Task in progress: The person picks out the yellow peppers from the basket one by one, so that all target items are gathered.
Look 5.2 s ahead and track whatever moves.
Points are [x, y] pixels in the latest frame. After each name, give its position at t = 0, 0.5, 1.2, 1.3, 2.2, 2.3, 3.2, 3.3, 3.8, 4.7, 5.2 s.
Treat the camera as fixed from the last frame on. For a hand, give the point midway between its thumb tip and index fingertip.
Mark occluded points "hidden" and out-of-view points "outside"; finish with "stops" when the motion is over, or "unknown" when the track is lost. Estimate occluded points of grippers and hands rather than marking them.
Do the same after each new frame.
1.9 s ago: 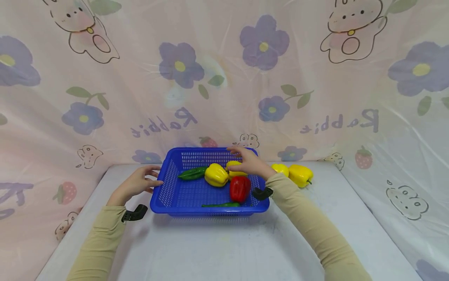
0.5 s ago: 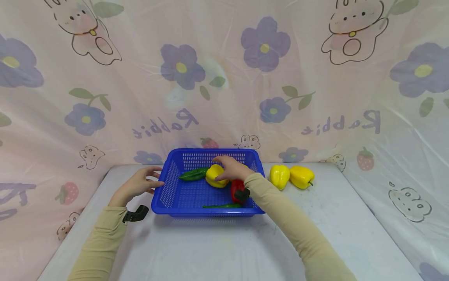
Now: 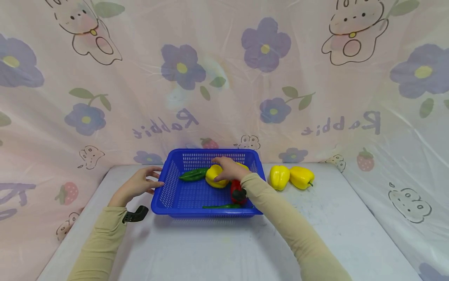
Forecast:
yellow bell pepper: [217, 176] [216, 177] [215, 177] [215, 176] [221, 167] [222, 166] [235, 160] [238, 160] [249, 160] [276, 169] [282, 179]
right hand: [214, 171] [214, 173] [213, 175] [214, 174] [222, 164] [224, 163] [239, 156] [242, 155] [255, 155] [284, 163] [290, 176]

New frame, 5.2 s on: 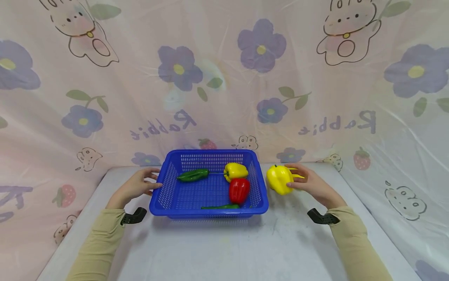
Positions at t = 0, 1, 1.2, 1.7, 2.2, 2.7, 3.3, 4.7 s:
yellow bell pepper: [280, 179] [283, 203] stops
right hand: [288, 175] [292, 198] [291, 199] [290, 201] [291, 200] [295, 200] [297, 202] [295, 181]

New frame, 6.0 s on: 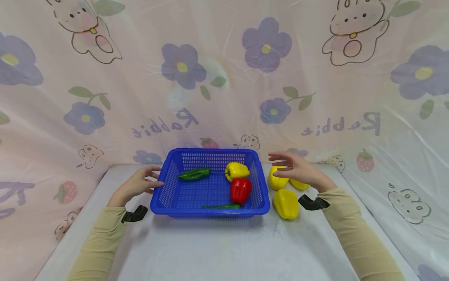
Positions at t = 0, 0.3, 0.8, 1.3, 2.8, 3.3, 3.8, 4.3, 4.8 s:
right hand: [273, 165] [266, 164] [251, 163] [241, 165] [236, 169] stops

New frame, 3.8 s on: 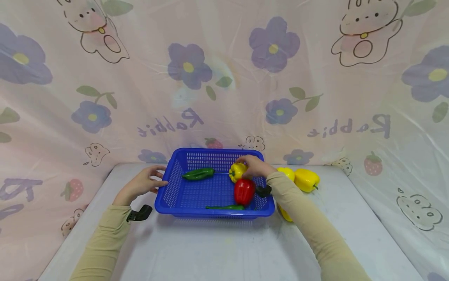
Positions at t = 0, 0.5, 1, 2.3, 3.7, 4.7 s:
yellow bell pepper: [240, 173] [239, 172] [239, 172] [240, 170] [241, 164] [256, 161]
right hand: [240, 171] [240, 171] [239, 172] [240, 170] [244, 162] [261, 156]

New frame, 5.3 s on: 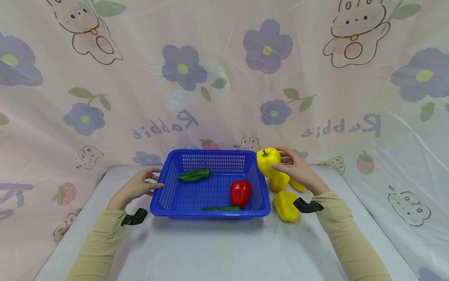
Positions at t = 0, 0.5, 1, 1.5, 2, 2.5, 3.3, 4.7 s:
yellow bell pepper: [269, 162] [287, 167] [299, 171] [302, 181] [308, 189] [311, 198] [311, 207] [311, 209]
right hand: [276, 156] [295, 161] [310, 164] [312, 173] [318, 182] [321, 191] [321, 201] [322, 202]

